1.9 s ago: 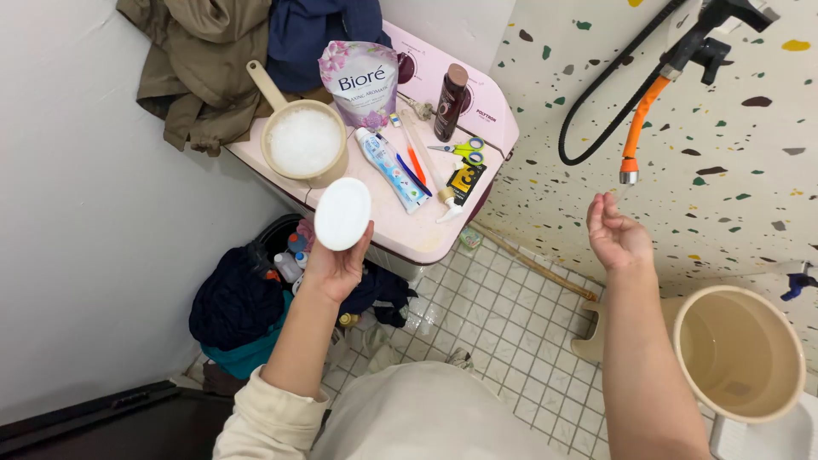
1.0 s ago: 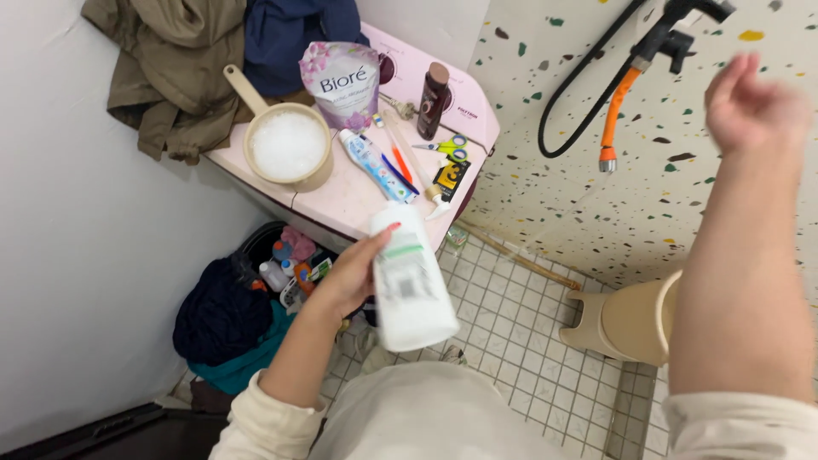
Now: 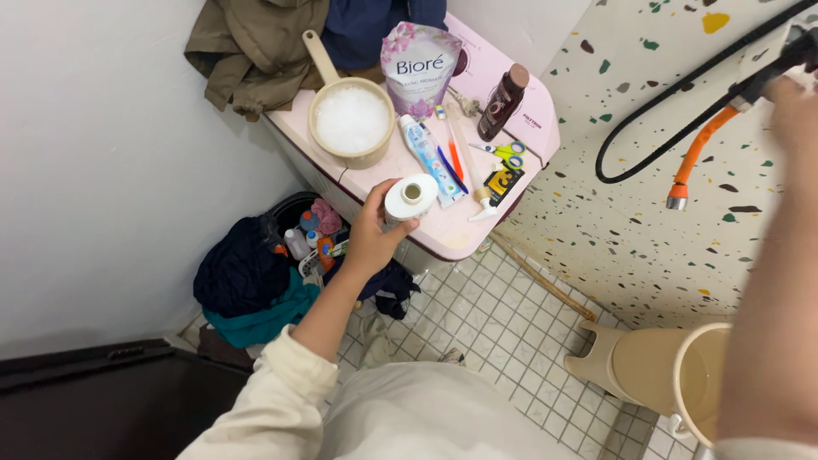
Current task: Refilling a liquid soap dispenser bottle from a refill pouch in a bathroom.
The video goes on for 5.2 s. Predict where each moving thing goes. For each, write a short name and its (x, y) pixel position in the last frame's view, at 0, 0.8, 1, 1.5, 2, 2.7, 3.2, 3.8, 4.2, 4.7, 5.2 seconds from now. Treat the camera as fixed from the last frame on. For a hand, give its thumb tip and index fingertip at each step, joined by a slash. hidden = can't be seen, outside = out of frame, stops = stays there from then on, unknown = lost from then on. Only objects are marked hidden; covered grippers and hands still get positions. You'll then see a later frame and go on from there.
white dispenser bottle: (409, 202) (425, 172) (401, 174) stops
white and gold pump with tube: (468, 166) (499, 168) (539, 174) (494, 162) (417, 161) (422, 148) (428, 150) (401, 76) (393, 67) (395, 51) (400, 46)
left hand: (420, 221)/(403, 181) (421, 209)/(393, 165) (397, 214)/(378, 182) (453, 192)/(445, 148) (301, 206)/(301, 191) (317, 211)/(316, 197) (321, 217)/(320, 206) (315, 232)/(312, 221) (310, 246)/(307, 237) (311, 253)/(308, 242) (315, 253)/(311, 241)

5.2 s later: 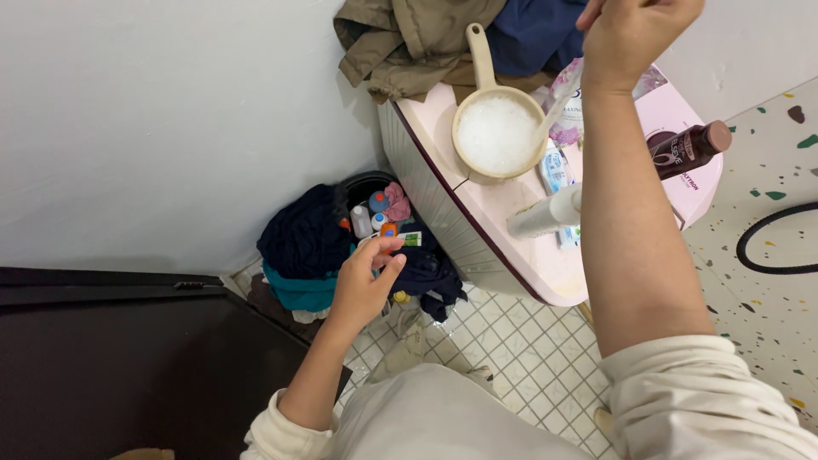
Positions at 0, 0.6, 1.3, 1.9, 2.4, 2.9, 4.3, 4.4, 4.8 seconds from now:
white and gold pump with tube: (577, 78) (585, 73) (638, 46) (672, 251) (656, 325) (621, 263) hidden hidden (584, 258)
purple Bioré refill pouch: (569, 107) (569, 107) (569, 107) (569, 107) (569, 107) (569, 107) (747, 162) (760, 166) (646, 210)
left hand: (402, 258)/(399, 243) (404, 256)/(402, 243) (407, 257)/(405, 244) (509, 320)/(510, 299) (591, 376)/(592, 356) (571, 309)/(580, 281) unknown

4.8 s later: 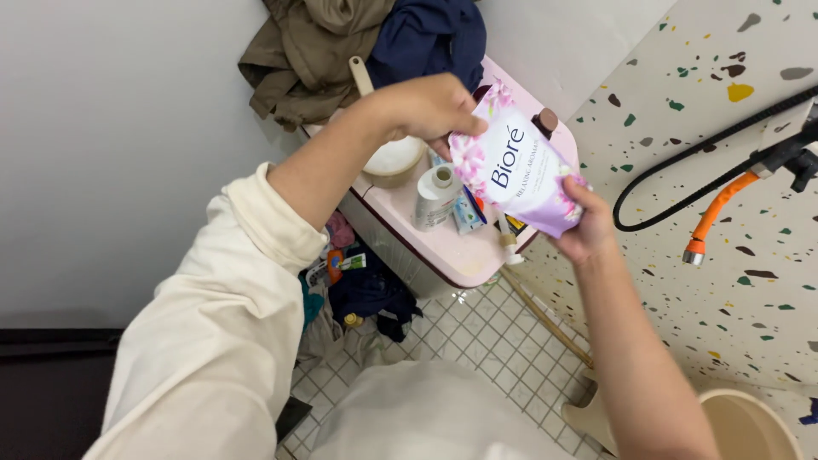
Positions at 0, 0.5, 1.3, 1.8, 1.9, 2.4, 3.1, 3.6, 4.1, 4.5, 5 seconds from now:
purple Bioré refill pouch: (518, 164) (510, 145) (514, 140) (512, 135) stops
left hand: (484, 125)/(473, 139) (455, 141)/(448, 144) stops
right hand: (571, 177)/(547, 164) (567, 135)/(552, 131) (564, 124)/(556, 114) (565, 119)/(560, 105) (567, 117)/(561, 103) (565, 114)/(562, 101) stops

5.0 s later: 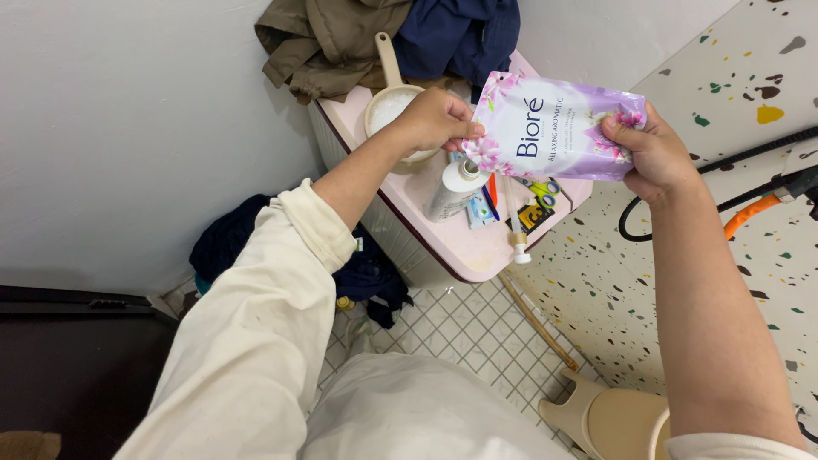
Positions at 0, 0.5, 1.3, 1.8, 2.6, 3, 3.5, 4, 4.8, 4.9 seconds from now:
right hand: (605, 119)/(607, 102) (605, 118)/(609, 103) (608, 121)/(612, 106) (605, 120)/(610, 105) (607, 118)/(613, 102) (606, 117)/(611, 100) (606, 117)/(615, 98) (607, 114)/(632, 104) (614, 105)/(624, 107) (616, 103)/(622, 112)

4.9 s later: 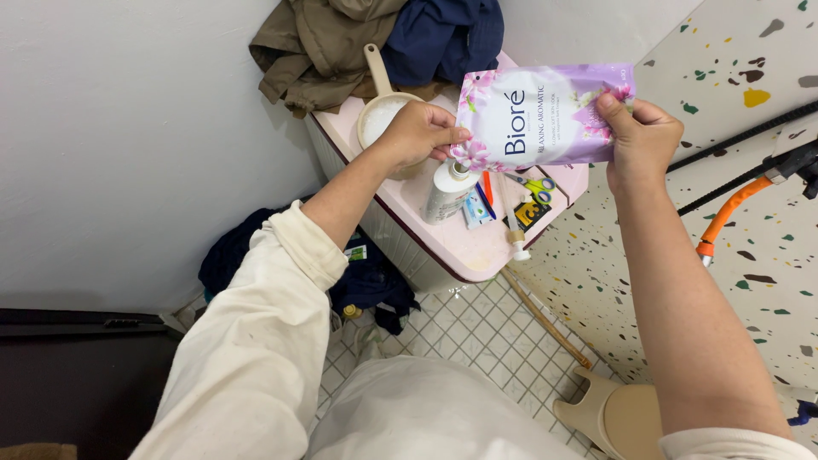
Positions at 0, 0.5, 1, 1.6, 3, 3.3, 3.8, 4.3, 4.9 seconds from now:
right hand: (602, 98)/(610, 106) (606, 92)/(618, 93) (611, 91)/(622, 104) (613, 94)/(622, 107) (625, 89)/(630, 95) (626, 89)/(631, 95) (622, 87)/(630, 93) (624, 84)/(634, 89) (626, 83)/(637, 88)

